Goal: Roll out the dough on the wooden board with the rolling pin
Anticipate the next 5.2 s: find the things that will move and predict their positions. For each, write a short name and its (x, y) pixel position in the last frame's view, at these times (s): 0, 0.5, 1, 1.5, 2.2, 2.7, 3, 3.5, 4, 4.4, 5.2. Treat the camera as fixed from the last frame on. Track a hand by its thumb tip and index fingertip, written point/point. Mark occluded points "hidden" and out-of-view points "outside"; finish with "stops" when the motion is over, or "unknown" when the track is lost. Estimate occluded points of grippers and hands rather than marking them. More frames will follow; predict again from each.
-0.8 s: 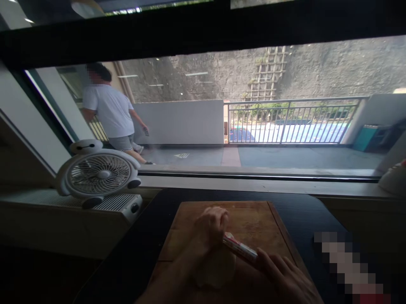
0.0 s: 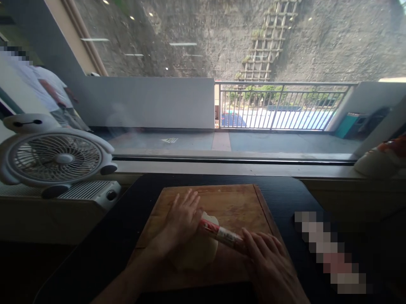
wooden rolling pin with red label: (223, 236) (223, 236) (229, 230) (230, 222) (238, 219) (229, 225) (216, 252) (207, 253) (216, 246) (223, 237) (220, 239)
flat piece of dough: (195, 243) (195, 243) (195, 243) (195, 243) (195, 250) (191, 236) (192, 239) stops
left hand: (202, 209)/(202, 197) (203, 218)/(202, 202) (210, 206)/(209, 194) (216, 182)/(217, 180) (200, 231)/(199, 218) (180, 210)/(177, 212) (197, 209)/(199, 198) (180, 222)/(184, 205) (199, 203)/(201, 195) (213, 194)/(213, 189) (209, 196)/(212, 191)
right hand: (249, 255)/(242, 231) (253, 263)/(242, 238) (248, 258)/(243, 234) (253, 239)/(249, 222) (265, 246)/(260, 230) (258, 259)/(251, 241) (243, 280)/(228, 258) (241, 289)/(223, 260) (245, 283)/(229, 253) (248, 272)/(235, 244) (248, 273)/(235, 245)

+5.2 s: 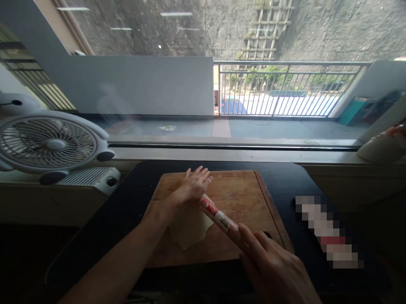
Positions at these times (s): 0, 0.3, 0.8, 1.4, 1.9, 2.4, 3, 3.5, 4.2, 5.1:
wooden rolling pin with red label: (221, 220) (204, 229) (234, 215) (242, 222) (248, 226) (215, 237) (208, 237) (208, 246) (216, 227) (224, 212)
flat piece of dough: (191, 223) (191, 223) (191, 223) (193, 219) (192, 220) (197, 217) stops
left hand: (209, 180)/(212, 175) (180, 205)/(184, 189) (188, 192)/(195, 183) (209, 207)/(202, 194) (202, 196)/(199, 197) (193, 196)/(196, 185) (182, 204)/(182, 191) (184, 220)/(184, 200) (195, 217)/(194, 195) (211, 173)/(204, 169)
right hand: (249, 250)/(236, 225) (237, 265)/(222, 237) (263, 248)/(256, 227) (274, 262)/(266, 238) (280, 267)/(271, 240) (243, 267)/(227, 242) (243, 265)/(232, 243) (240, 266)/(234, 245) (247, 238)/(242, 219) (246, 216)/(244, 210)

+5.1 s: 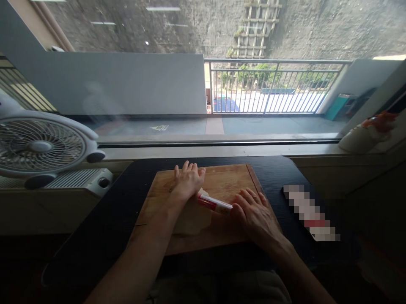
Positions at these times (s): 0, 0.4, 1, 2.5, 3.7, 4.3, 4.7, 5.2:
wooden rolling pin with red label: (217, 203) (211, 214) (212, 214) (222, 201) (223, 205) (223, 197) (214, 196) (223, 206)
left hand: (204, 168)/(197, 165) (194, 198)/(189, 185) (193, 199)/(187, 185) (209, 165)/(201, 162) (203, 182)/(197, 172) (207, 176)/(201, 168) (178, 185)/(181, 182) (176, 193)/(175, 198)
right hand: (237, 205)/(236, 201) (236, 222)/(233, 203) (238, 223)/(234, 204) (242, 212)/(238, 198) (222, 196)/(221, 186) (224, 199)/(225, 186) (245, 208)/(239, 203) (255, 230)/(245, 214)

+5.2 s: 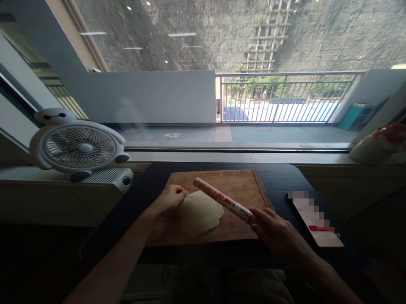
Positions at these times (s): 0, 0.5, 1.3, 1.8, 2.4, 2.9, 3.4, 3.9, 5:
wooden rolling pin with red label: (228, 203) (232, 207) (226, 204) (229, 202) (235, 199) (231, 195) (232, 204) (234, 200) (238, 196)
left hand: (188, 191)/(187, 196) (219, 184)/(221, 182) (187, 208)/(186, 203) (190, 208)/(185, 206) (191, 200)/(191, 195) (192, 196)/(197, 191) (192, 195)/(191, 185) (192, 195)/(192, 185) (193, 203)/(191, 198)
right hand: (256, 225)/(248, 211) (246, 219)/(243, 213) (205, 203)/(204, 198) (201, 191)/(203, 187) (203, 186)/(206, 182) (207, 192)/(208, 190) (199, 191)/(200, 184) (201, 186)/(204, 182) (208, 175)/(212, 181)

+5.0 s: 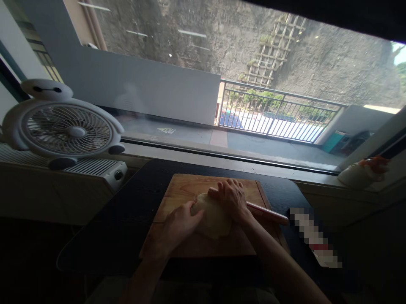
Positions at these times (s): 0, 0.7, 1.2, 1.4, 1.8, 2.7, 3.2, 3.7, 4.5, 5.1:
wooden rolling pin with red label: (249, 207) (246, 197) (245, 197) (246, 199) (247, 201) (246, 201) (247, 200) (249, 195) stops
flat piece of dough: (213, 216) (218, 219) (216, 218) (215, 217) (215, 217) (214, 217) (213, 217) (225, 219) (220, 217) (219, 217)
left hand: (202, 210)/(199, 204) (204, 202)/(204, 192) (202, 203)/(203, 191) (203, 203)/(204, 191) (203, 203)/(204, 192) (204, 203)/(204, 193) (204, 202)/(205, 192) (210, 209)/(209, 209) (206, 203)/(202, 190) (206, 203)/(202, 190)
right hand: (220, 182)/(221, 187) (218, 184)/(217, 183) (216, 191)/(214, 190) (217, 192)/(216, 192) (217, 198)/(216, 192) (215, 202)/(214, 192) (214, 205)/(214, 193) (226, 186)/(227, 194) (217, 185)/(216, 183) (214, 182)/(217, 181)

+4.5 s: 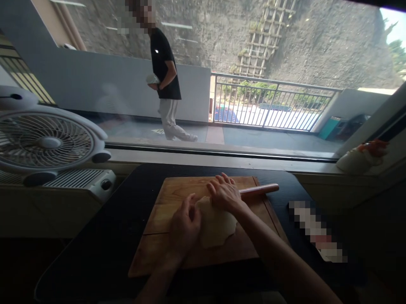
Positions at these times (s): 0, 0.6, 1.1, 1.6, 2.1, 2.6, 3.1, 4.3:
wooden rolling pin with red label: (245, 193) (244, 192) (244, 194) (246, 199) (245, 193) (247, 204) (240, 196) (235, 198)
left hand: (199, 208)/(195, 194) (199, 209)/(195, 195) (198, 209)/(195, 196) (198, 209)/(195, 196) (205, 222)/(202, 220) (199, 207)/(203, 199) (200, 214)/(194, 194) (200, 214)/(192, 195)
right hand: (210, 188)/(210, 185) (207, 184)/(211, 183) (207, 189)/(210, 187) (208, 199)/(209, 190) (222, 180)/(222, 188) (219, 193)/(221, 199) (207, 194)/(206, 190) (202, 201)/(202, 193)

